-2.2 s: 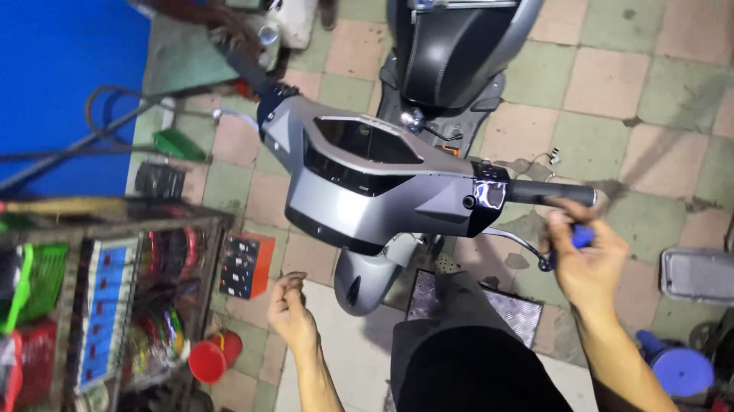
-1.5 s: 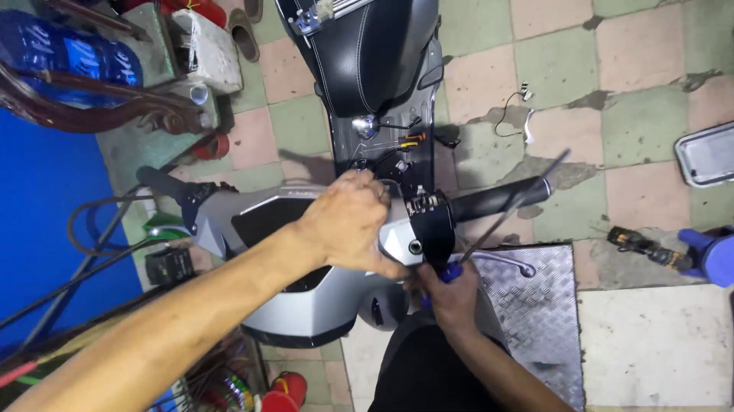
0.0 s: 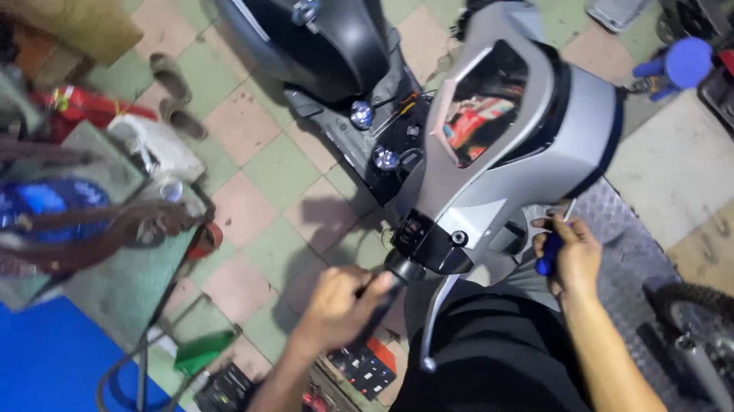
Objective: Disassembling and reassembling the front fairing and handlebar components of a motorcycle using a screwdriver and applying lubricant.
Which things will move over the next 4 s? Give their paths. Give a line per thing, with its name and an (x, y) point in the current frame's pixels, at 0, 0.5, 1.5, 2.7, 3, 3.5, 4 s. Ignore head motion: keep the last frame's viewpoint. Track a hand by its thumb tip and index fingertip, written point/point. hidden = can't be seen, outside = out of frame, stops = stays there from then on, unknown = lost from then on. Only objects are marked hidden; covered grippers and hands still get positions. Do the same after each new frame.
blue-handled screwdriver: (559, 233) (524, 288) (323, 316) (358, 320) (359, 317) (355, 307) (389, 275)
left hand: (388, 278)/(372, 307) (398, 279)/(370, 294) (327, 219)/(333, 222) (385, 232)/(386, 234) (389, 229)/(384, 233) (404, 215)/(403, 221) (432, 198)/(419, 196)
right hand: (554, 215)/(552, 222) (511, 293)/(511, 278) (302, 334)/(311, 327) (344, 347)/(354, 332) (344, 348)/(355, 333) (341, 330)/(346, 324) (368, 293)/(384, 293)

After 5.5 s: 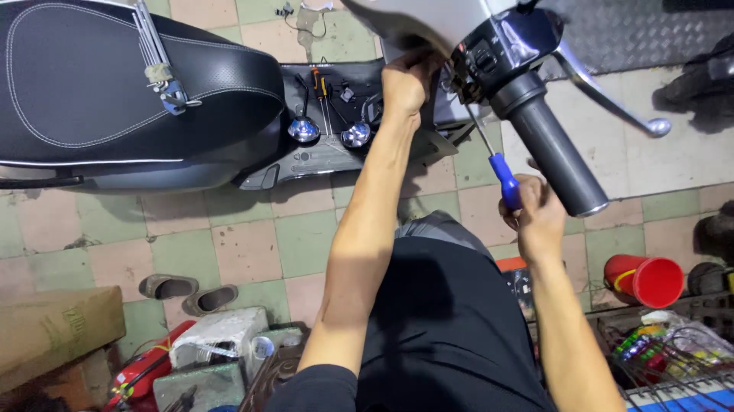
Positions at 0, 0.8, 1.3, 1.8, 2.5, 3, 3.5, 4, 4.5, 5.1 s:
blue-handled screwdriver: (491, 150) (490, 152) (496, 147) (498, 161) (409, 184) (376, 191) (373, 189) (372, 167) (364, 145) (335, 109)
silver scooter handlebar assembly: (447, 17) (447, 17) (447, 17) (447, 17) outside (410, 76) (331, 138) stops
small metal screw: hidden hidden hidden hidden hidden hidden hidden (364, 131) (349, 121) (328, 108)
left hand: (436, 61)/(442, 51) (437, 52)/(438, 58) (434, 62)/(440, 55) (428, 53)/(433, 59) (516, 226)/(517, 218) (254, 209)/(288, 196) (304, 173)/(305, 172) (364, 137)/(366, 131) (359, 119)/(362, 114) (329, 121)/(331, 99)
right hand: (524, 183)/(524, 167) (542, 177)/(505, 175) (496, 178)/(501, 173) (509, 175)/(487, 187) (467, 244)/(466, 240) (386, 204)/(376, 204) (379, 211)/(371, 205) (376, 194)/(369, 184) (372, 174)/(366, 168) (354, 141)/(351, 130)

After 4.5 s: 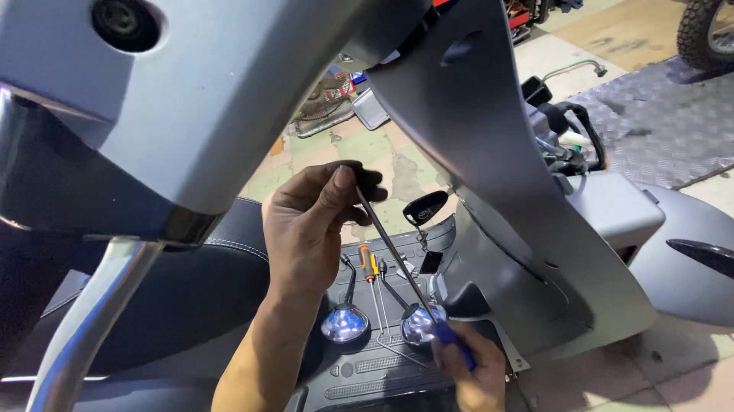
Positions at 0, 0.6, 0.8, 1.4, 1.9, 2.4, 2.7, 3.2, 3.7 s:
blue-handled screwdriver: (417, 292) (343, 225) (341, 224) (347, 220) (358, 224) (360, 219) (356, 233) (373, 223) (343, 228)
small metal screw: (313, 168) (252, 139) (254, 137) (249, 141) hidden hidden hidden hidden hidden
left hand: (346, 177)/(358, 177) (257, 166)/(262, 127) (254, 162)/(263, 122) (252, 165)/(253, 139) (316, 169)/(287, 183) (315, 172)/(289, 198) (311, 181)/(299, 193) (317, 171)/(299, 189) (304, 181)/(289, 190)
right hand: (447, 346)/(434, 337) (388, 274)/(380, 260) (386, 271)/(378, 257) (394, 263)/(389, 245) (404, 287)/(410, 250) (427, 271)/(416, 255) (401, 280)/(399, 275) (440, 247)/(412, 259) (396, 263)/(384, 271)

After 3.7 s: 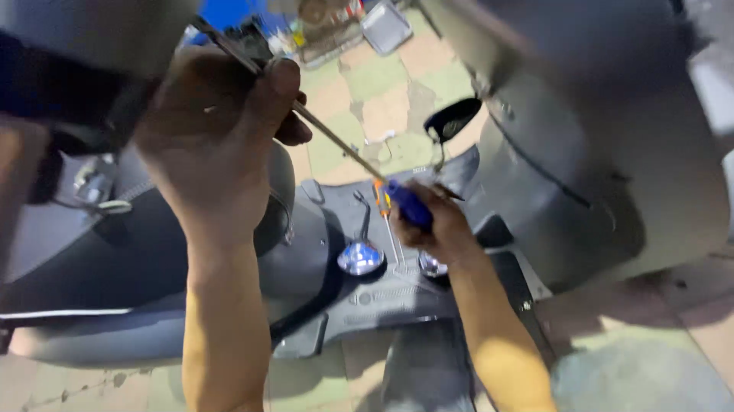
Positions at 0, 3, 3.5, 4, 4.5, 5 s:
blue-handled screwdriver: (353, 156) hidden hidden (420, 279) stops
silver scooter handlebar assembly: (80, 46) (80, 46) (80, 46) (80, 46) outside outside

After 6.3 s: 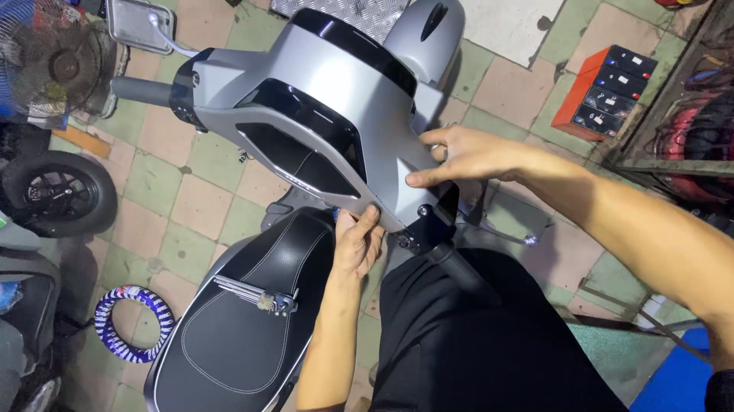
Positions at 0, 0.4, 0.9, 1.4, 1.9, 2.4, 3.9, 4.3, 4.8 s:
silver scooter handlebar assembly: (323, 128) (318, 120) (315, 119) (315, 114) (310, 120) (304, 110) (301, 117) (322, 122) (339, 125)
black rubber strip: (479, 200) (470, 177) (466, 167) (437, 140) (416, 160) (407, 178) (431, 189) (473, 184) (537, 199)
left hand: (381, 202)/(373, 182) (386, 191)/(374, 176) (386, 198)/(373, 173) (378, 188)/(264, 178) (356, 176)/(292, 151) (353, 175)/(288, 150) (342, 187)/(282, 159) (358, 213)/(350, 199) (435, 231)/(399, 216)
right hand: (415, 173)/(426, 159) (397, 182)/(415, 160) (399, 179)/(410, 161) (404, 175)/(415, 138) (387, 172)/(406, 161) (383, 181)/(398, 190) (402, 206)/(423, 208) (457, 169)/(470, 176) (514, 198)/(516, 194)

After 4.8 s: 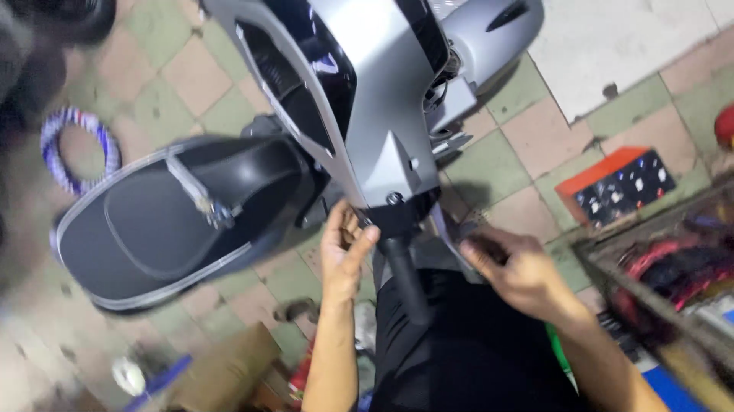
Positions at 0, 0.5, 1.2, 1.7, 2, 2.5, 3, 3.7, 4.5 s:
silver scooter handlebar assembly: (344, 74) (335, 68) (356, 76) (325, 101) stops
black rubber strip: (479, 254) (517, 258) (442, 187) (667, 78) outside outside outside outside outside
left hand: (377, 230)/(355, 196) (366, 207)/(365, 193) (376, 216)/(369, 185) (659, 123)/(616, 105) outside outside outside outside outside
right hand: (460, 242)/(467, 238) (505, 275)/(512, 269) (396, 216)/(424, 193) (650, 68)/(594, 92) outside outside unknown

